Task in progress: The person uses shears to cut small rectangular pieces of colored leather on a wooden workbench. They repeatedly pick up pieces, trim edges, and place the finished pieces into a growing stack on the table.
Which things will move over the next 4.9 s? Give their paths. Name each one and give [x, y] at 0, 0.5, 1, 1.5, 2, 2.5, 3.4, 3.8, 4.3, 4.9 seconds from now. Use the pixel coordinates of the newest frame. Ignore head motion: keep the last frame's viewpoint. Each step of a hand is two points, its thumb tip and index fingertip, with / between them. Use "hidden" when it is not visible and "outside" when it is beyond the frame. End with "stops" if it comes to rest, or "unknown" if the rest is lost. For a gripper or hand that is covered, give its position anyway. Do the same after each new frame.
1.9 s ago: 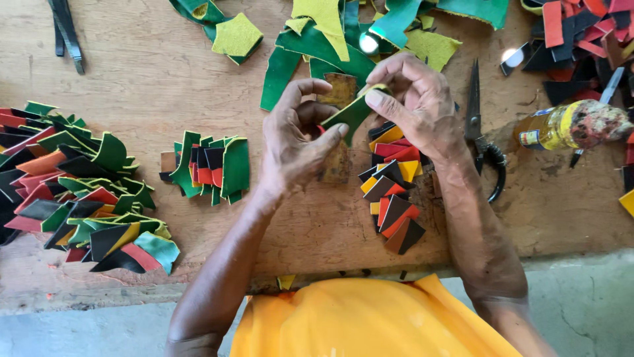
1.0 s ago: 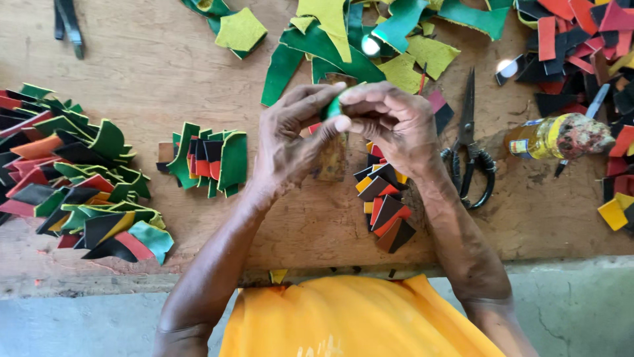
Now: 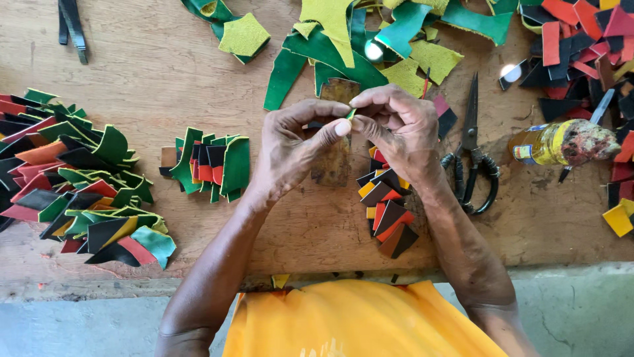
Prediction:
green leather piece: [351, 114] [348, 115] [342, 119] [348, 89] [330, 78] [376, 110] [458, 71] [448, 81] [420, 50] [412, 47]
black shears: [471, 147] [471, 147] [471, 147] [471, 147] [471, 147] [471, 147] [463, 185] [453, 182] [431, 175] [422, 174]
left hand: [345, 128]/[345, 112] [349, 127]/[346, 107] [345, 125]/[338, 109] [341, 127]/[337, 103] [333, 118]/[326, 84] [373, 144]/[377, 109] [455, 113]/[466, 62] [445, 121]/[460, 70] [430, 98]/[433, 40] [420, 93]/[424, 32]
right hand: [354, 125]/[357, 103] [364, 110]/[357, 96] [357, 119]/[351, 115] [373, 95]/[371, 78] [365, 110]/[367, 85] [432, 176]/[449, 155] [424, 227]/[417, 185] [408, 211]/[405, 171] [395, 208]/[395, 181] [388, 205]/[395, 190]

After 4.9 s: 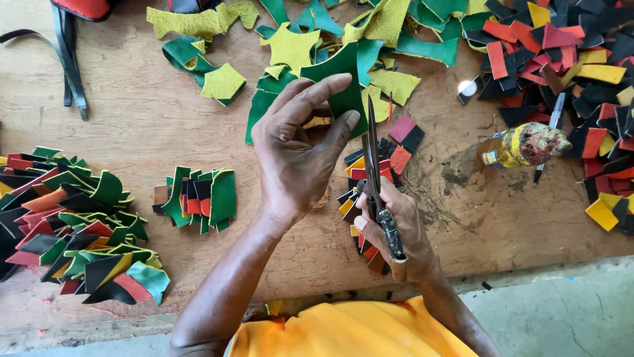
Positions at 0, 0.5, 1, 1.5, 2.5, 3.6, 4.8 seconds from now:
green leather piece: [341, 87] [341, 88] [341, 87] [343, 88] [356, 97] [356, 103] [372, 118]
black shears: [374, 185] [373, 189] [372, 187] [374, 189] [380, 185] [378, 176] [384, 172]
left hand: [356, 120]/[346, 77] [357, 122]/[347, 77] [357, 120]/[348, 76] [360, 122]/[351, 78] [364, 132]/[360, 89] [366, 133]/[361, 85] [373, 149]/[379, 102]
right hand: [357, 219]/[362, 205] [356, 216]/[364, 210] [355, 218]/[361, 205] [358, 213]/[361, 209] [357, 206]/[362, 201] [356, 204]/[363, 193] [361, 187]/[363, 183]

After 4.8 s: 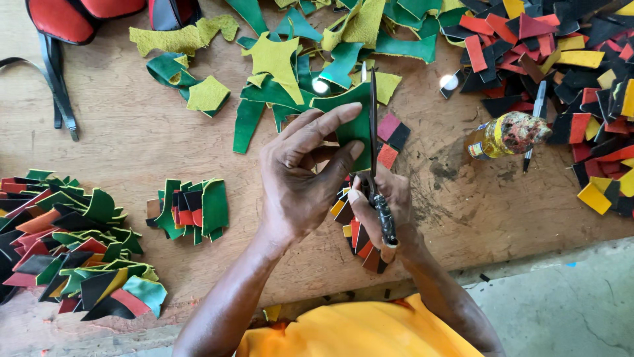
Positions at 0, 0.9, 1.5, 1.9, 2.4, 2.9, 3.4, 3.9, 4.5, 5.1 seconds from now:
green leather piece: [353, 122] [362, 129] [288, 154] [300, 161] [305, 138] [314, 174] [317, 169] [316, 166] [269, 196] [235, 204]
black shears: [374, 174] [393, 147] [432, 158] stops
left hand: [357, 152]/[357, 106] [369, 152]/[366, 101] [289, 162]/[272, 130] [295, 168]/[280, 132] [276, 170]/[263, 160] [285, 163]/[284, 155] [287, 165]/[281, 159] [275, 157]/[268, 154] [254, 191]/[244, 187] [236, 215]/[202, 181]
right hand: [351, 189]/[353, 186] [370, 167]/[382, 167] [407, 186]/[428, 166] [301, 148]/[294, 115] [315, 140]/[322, 131] [306, 153]/[302, 140] [303, 150]/[305, 137] [302, 149]/[306, 138] [292, 155]/[296, 143] [315, 140]/[316, 133]

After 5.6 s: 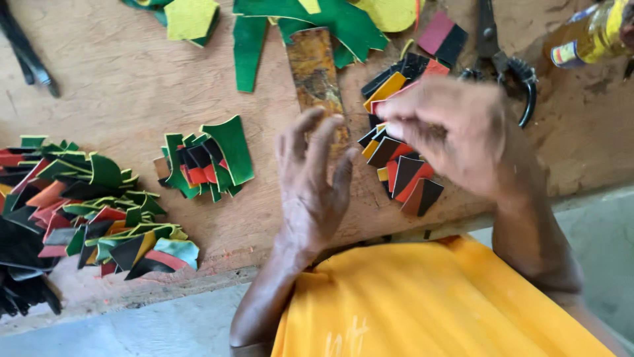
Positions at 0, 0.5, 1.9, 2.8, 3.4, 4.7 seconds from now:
red and brown leather piece: [410, 178] [409, 180] [345, 95] [336, 91] stops
rusty rectangular plate: [318, 89] [318, 89] [332, 72] [336, 78] [343, 92] [339, 87]
left hand: [352, 154]/[338, 118] [395, 154]/[394, 129] [326, 107]/[314, 74] [335, 111]/[332, 73] [334, 116]/[336, 80] [324, 103]/[331, 75]
right hand: [393, 125]/[392, 112] [422, 201]/[432, 150] [354, 97]/[343, 69] [348, 130]/[340, 64] [354, 123]/[359, 18] [360, 120]/[360, 24]

